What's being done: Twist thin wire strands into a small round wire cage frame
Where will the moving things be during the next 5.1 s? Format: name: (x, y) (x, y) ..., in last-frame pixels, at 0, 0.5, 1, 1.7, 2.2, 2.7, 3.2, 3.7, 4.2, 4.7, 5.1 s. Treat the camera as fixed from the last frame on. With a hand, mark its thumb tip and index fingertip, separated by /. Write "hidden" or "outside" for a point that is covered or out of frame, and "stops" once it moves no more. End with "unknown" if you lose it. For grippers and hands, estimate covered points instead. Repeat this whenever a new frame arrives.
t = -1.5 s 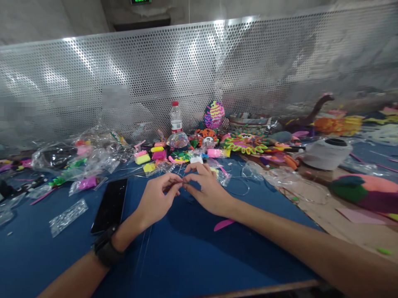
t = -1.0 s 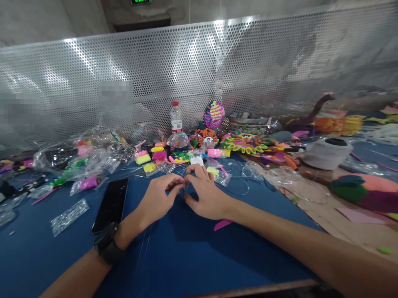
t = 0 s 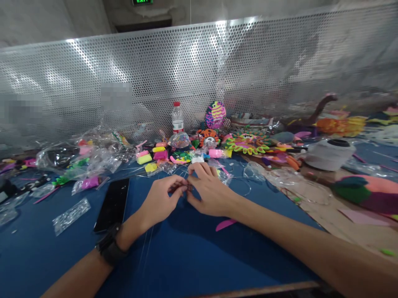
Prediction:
small round wire cage frame: (187, 180) (186, 179) (185, 178) (183, 176) (183, 176) (183, 175) (185, 175) (181, 174) stops
left hand: (185, 187)/(190, 187) (184, 187)/(188, 188) (181, 184)/(183, 185) (181, 182)/(184, 183) (183, 181)/(185, 183) (181, 182)/(183, 184) (184, 186)/(188, 187) (179, 179)/(179, 178) stops
right hand: (188, 190)/(189, 188) (188, 189)/(188, 183) (188, 187)/(187, 186) (185, 180)/(183, 178) (186, 175)/(187, 185) (185, 178)/(183, 183) (186, 179)/(184, 186) (187, 179)/(187, 172) (185, 178)/(181, 178) (185, 180)/(178, 181) (184, 181)/(180, 183)

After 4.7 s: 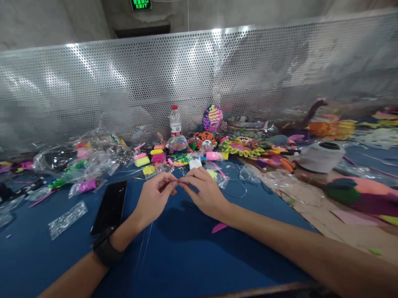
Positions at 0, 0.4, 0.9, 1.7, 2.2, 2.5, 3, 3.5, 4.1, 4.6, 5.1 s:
left hand: (178, 182)/(178, 183) (179, 183)/(177, 183) (179, 183)/(180, 180) (185, 187)/(183, 187) (184, 189)/(186, 189) (180, 192)/(182, 193) (179, 193)/(180, 196) (175, 195)/(175, 192) (167, 185)/(169, 177) (173, 194)/(174, 194) (176, 188)/(177, 192)
right hand: (182, 182)/(176, 184) (181, 184)/(177, 186) (187, 184)/(181, 186) (188, 182)/(183, 186) (185, 183)/(182, 188) (191, 176)/(186, 177) (191, 181)/(191, 182) (196, 172)/(195, 175) (199, 176)/(192, 171) (194, 180)/(190, 182) (184, 189)/(180, 191)

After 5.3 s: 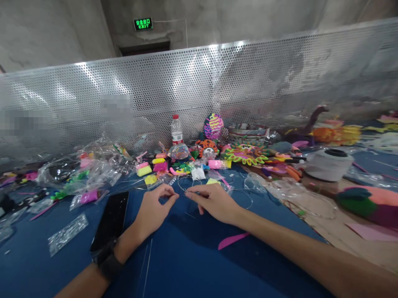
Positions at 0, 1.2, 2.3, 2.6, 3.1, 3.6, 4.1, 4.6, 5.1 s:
left hand: (178, 195)/(177, 196) (175, 196)/(183, 199) (175, 192)/(179, 194) (177, 194)/(179, 189) (179, 200)/(181, 200) (176, 206)/(176, 204) (169, 198)/(174, 197) (174, 197)/(175, 189) (177, 196)/(177, 191)
right hand: (187, 194)/(181, 196) (184, 195)/(184, 207) (186, 196)/(195, 215) (188, 195)/(190, 209) (190, 196)/(186, 200) (199, 181)/(199, 188) (200, 190)/(195, 184) (194, 190)/(194, 184) (195, 190)/(193, 185)

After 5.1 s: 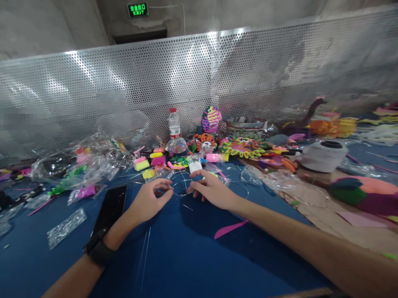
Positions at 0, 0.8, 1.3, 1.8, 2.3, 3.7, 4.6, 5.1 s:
left hand: (174, 190)/(174, 184) (177, 197)/(175, 183) (177, 196)/(176, 179) (178, 197)/(175, 178) (178, 197)/(176, 179) (177, 194)/(174, 178) (176, 189)/(169, 175) (180, 192)/(182, 185)
right hand: (192, 184)/(190, 178) (190, 182)/(190, 178) (192, 183)/(190, 179) (191, 183)/(190, 179) (190, 183)/(190, 179) (190, 183)/(191, 180) (193, 176)/(193, 173) (185, 184)/(184, 187)

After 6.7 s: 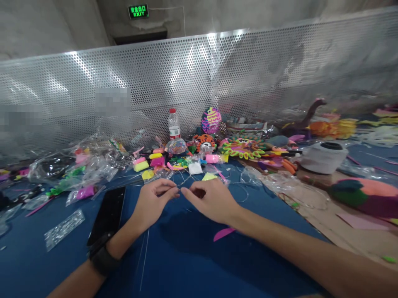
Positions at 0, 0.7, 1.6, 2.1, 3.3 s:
left hand: (179, 189)/(176, 188) (179, 185)/(178, 187) (176, 182)/(174, 183) stops
right hand: (183, 189)/(193, 202) (180, 192)/(182, 200) (178, 189)/(183, 189) stops

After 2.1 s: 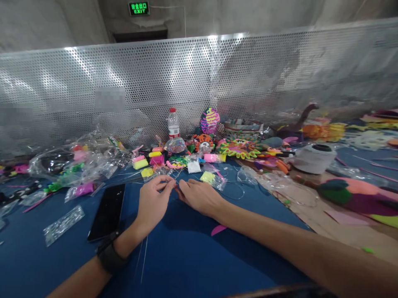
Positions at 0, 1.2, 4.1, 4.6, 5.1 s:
right hand: (177, 189)/(182, 189) (178, 190)/(182, 189) (192, 176)/(188, 174) (191, 177)/(188, 173) (192, 176)/(188, 170)

